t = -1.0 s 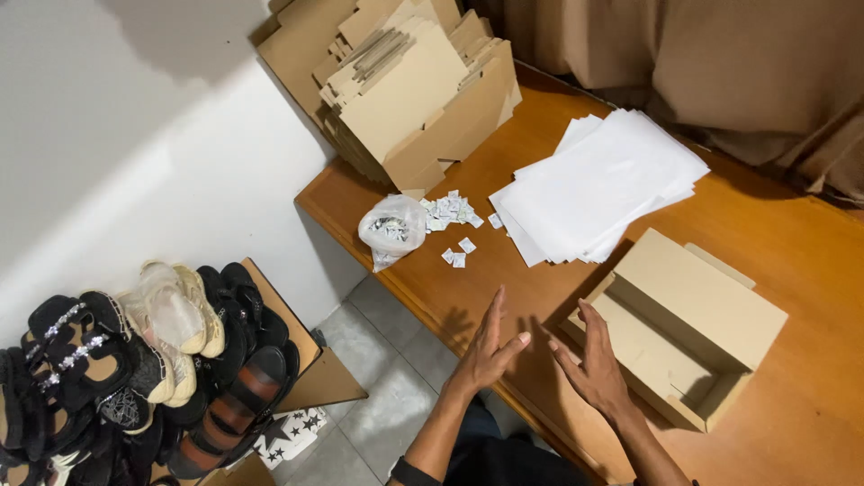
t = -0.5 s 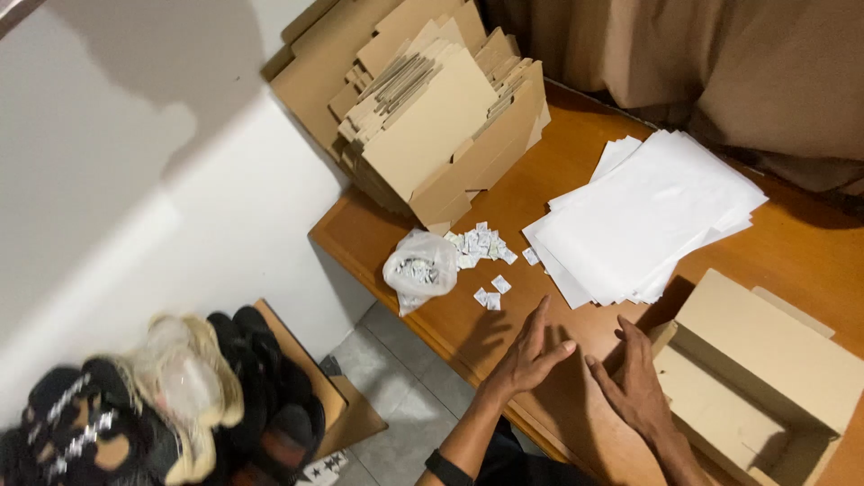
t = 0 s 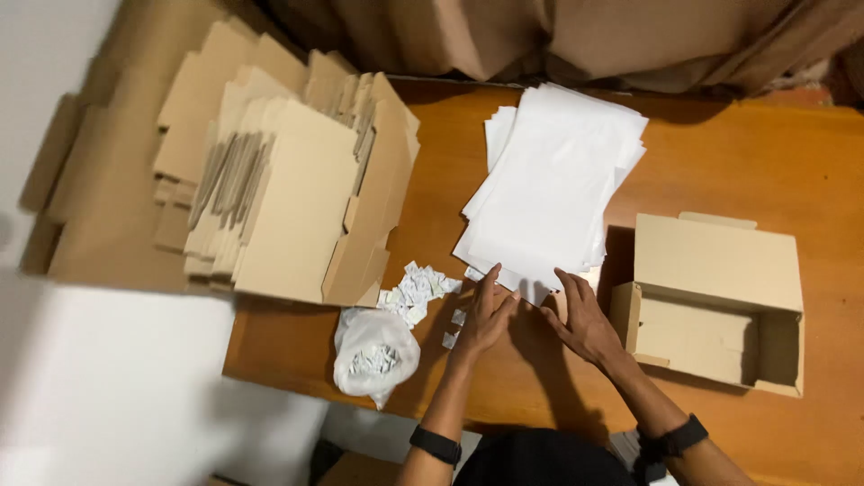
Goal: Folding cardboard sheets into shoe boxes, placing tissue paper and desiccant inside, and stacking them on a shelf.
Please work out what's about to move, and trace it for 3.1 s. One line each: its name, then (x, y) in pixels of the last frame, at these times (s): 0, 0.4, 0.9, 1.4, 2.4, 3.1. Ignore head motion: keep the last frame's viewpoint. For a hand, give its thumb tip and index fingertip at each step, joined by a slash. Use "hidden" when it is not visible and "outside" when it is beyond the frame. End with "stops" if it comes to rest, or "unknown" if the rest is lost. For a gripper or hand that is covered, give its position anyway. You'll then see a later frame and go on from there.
white tissue paper sheet: (551, 189) (551, 189) (551, 189) (551, 189) (528, 274) (629, 407)
left hand: (518, 294)/(497, 264) (522, 276)/(510, 252) (518, 279)/(511, 254) (517, 286)/(512, 270) (532, 294)/(533, 277) (619, 406)/(643, 363)
right hand: (544, 309)/(561, 268) (538, 290)/(544, 253) (548, 276)/(544, 257) (547, 276)/(544, 256) (599, 332)/(581, 288) (729, 391)/(715, 354)

